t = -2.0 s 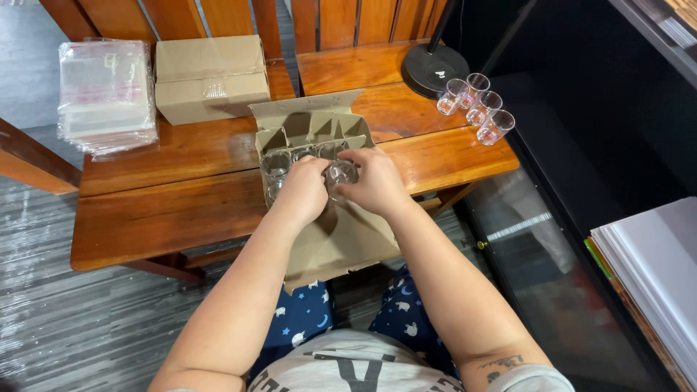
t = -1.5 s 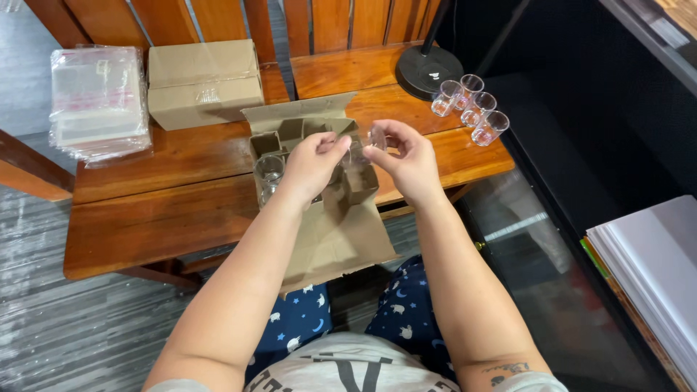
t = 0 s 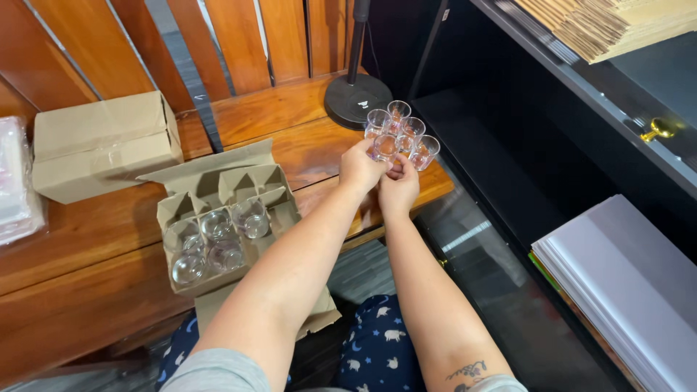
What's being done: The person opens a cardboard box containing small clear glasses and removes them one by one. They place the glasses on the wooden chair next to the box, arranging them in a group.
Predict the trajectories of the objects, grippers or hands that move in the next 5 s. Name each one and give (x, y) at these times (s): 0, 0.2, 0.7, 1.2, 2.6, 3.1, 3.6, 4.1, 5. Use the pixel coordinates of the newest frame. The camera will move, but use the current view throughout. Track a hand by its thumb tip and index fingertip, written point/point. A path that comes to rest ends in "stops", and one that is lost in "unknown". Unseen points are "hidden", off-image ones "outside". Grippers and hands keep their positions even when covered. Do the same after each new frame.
small clear glass: (252, 220) (252, 220) (252, 220) (252, 220) hidden (246, 217) (253, 209) (251, 206) (340, 163)
left hand: (391, 164)/(379, 142) (392, 161)/(380, 142) (395, 160)/(377, 143) (395, 162)/(377, 151) (292, 195)/(295, 184) (242, 236)/(236, 207) (238, 235)/(226, 207) (236, 230)/(226, 204) (343, 182)/(328, 149)
right hand: (383, 165)/(394, 154) (388, 161)/(398, 152) (390, 160)/(400, 151) (390, 160)/(395, 157) (290, 191)/(297, 180) (245, 228)/(244, 206) (251, 236)/(255, 202) (243, 230)/(251, 198) (331, 179)/(351, 150)

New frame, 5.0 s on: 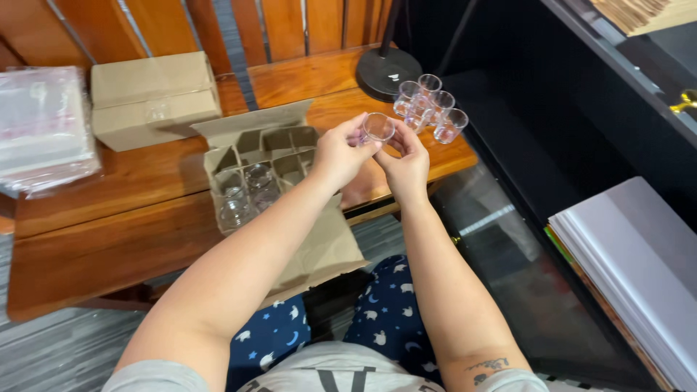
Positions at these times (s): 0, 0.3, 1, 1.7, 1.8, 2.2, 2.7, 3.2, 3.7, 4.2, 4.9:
small clear glass: (375, 131) (413, 132) (434, 133) stops
small clear glass: (265, 200) (265, 200) (265, 200) (265, 200) (265, 200) (265, 200) (265, 200) (265, 200) (262, 198) (259, 193) (330, 132)
left hand: (379, 146)/(366, 115) (423, 146)/(408, 119) (439, 147)/(428, 130) (441, 150)/(427, 134) (442, 152)/(424, 138) (438, 153)/(425, 145) (339, 159)/(334, 141) (251, 217)/(250, 193) (257, 215)/(252, 191) (260, 213)/(249, 183) (336, 148)/(322, 125)
right hand: (369, 142)/(390, 115) (410, 142)/(433, 121) (431, 141)/(454, 127) (428, 144)/(447, 138) (431, 149)/(447, 139) (426, 149)/(435, 141) (326, 144)/(334, 132) (278, 198)/(270, 177) (281, 208)/(272, 185) (270, 208)/(271, 179) (329, 153)/(344, 124)

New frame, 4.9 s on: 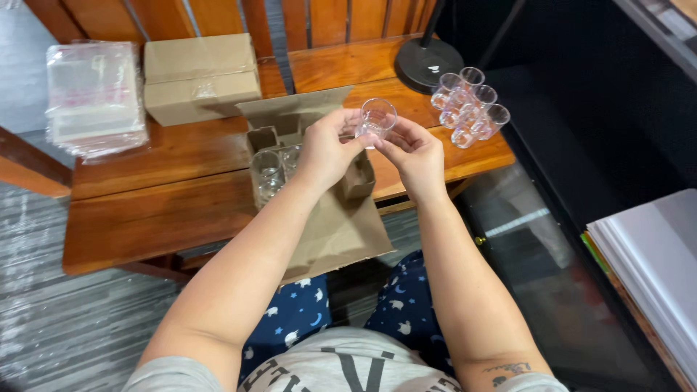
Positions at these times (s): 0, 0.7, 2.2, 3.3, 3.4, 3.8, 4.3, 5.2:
small clear glass: (374, 121) (427, 112) (427, 93) stops
small clear glass: (294, 159) (294, 159) (294, 159) hidden hidden (300, 158) (298, 158) (348, 111)
left hand: (378, 137)/(365, 113) (428, 125)/(422, 107) (434, 107)/(420, 86) (316, 148)/(315, 131) (308, 154)/(306, 137) (292, 168)/(288, 147) (286, 168)/(285, 153) (324, 98)/(327, 113)
right hand: (371, 141)/(387, 114) (426, 125)/(443, 113) (418, 117)/(443, 100) (314, 151)/(314, 136) (307, 156)/(307, 141) (304, 167)/(303, 146) (297, 171)/(299, 144) (347, 120)/(371, 87)

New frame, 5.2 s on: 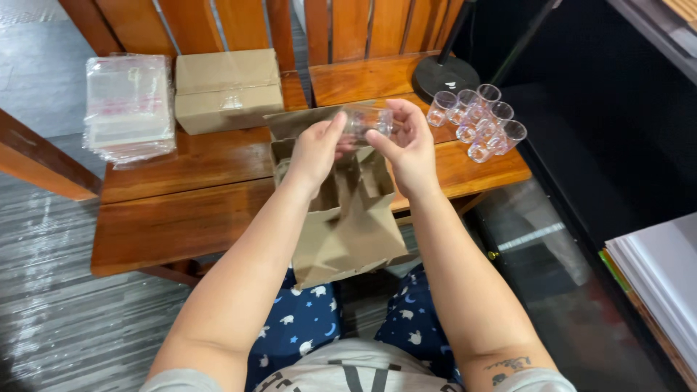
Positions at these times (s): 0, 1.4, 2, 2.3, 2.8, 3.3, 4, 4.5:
small clear glass: (367, 124) (436, 140) (442, 132) (445, 132) (447, 131) (448, 124) stops
left hand: (346, 111)/(346, 125) (448, 151)/(436, 135) (458, 145)/(438, 130) (464, 149)/(443, 135) (463, 151)/(441, 138) (443, 143)/(434, 136) (316, 170)/(315, 153) (279, 212)/(275, 192)
right hand: (367, 133)/(391, 102) (438, 151)/(450, 141) (451, 145)/(460, 136) (454, 144)/(458, 140) (453, 147)/(454, 145) (430, 137)/(433, 135) (311, 177)/(312, 160) (303, 208)/(292, 187)

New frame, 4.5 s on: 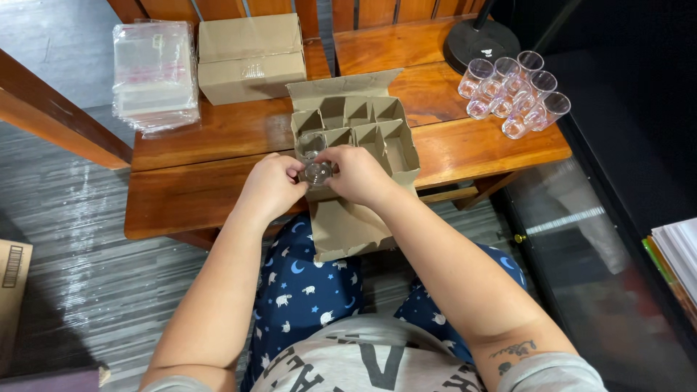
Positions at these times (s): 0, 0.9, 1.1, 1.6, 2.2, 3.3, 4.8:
small clear glass: (316, 172) (327, 151) (343, 128) (422, 102) (479, 115) (500, 117) (496, 117)
left hand: (306, 187)/(302, 167) (320, 157)/(308, 140) (351, 132)/(320, 122) (441, 122)/(418, 101) (485, 133)/(472, 106) (509, 132)/(496, 118) (339, 123)/(332, 106)
right hand: (329, 184)/(319, 163) (326, 171)/(325, 132) (350, 149)/(362, 107) (423, 130)/(449, 103) (480, 132)/(499, 116) (499, 129)/(516, 128) (356, 125)/(357, 109)

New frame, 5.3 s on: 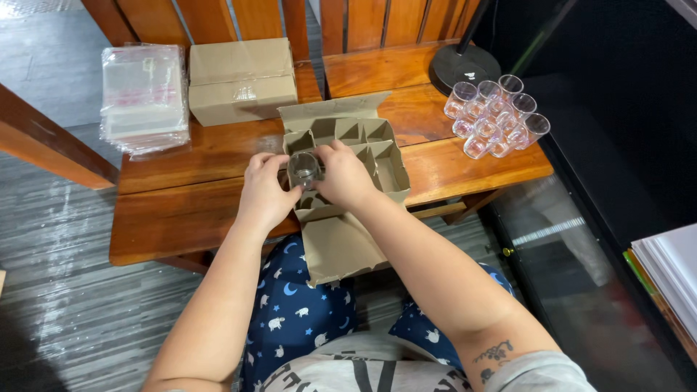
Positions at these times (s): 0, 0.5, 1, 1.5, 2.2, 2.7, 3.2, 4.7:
small clear glass: (304, 170) (302, 170) (305, 162) (397, 135) (462, 147) (463, 142) (463, 144) (462, 153)
left hand: (302, 191)/(287, 162) (300, 187)/(290, 158) (308, 181)/(297, 146) (399, 157)/(391, 118) (466, 161)/(453, 140) (469, 155)/(455, 136) (456, 158)/(442, 138) (313, 187)/(311, 181)
right hand: (312, 189)/(317, 156) (307, 190)/(315, 160) (312, 182)/(313, 147) (391, 155)/(411, 119) (456, 157)/(476, 146) (453, 153)/(474, 143) (461, 162)/(477, 155) (381, 216)/(382, 194)

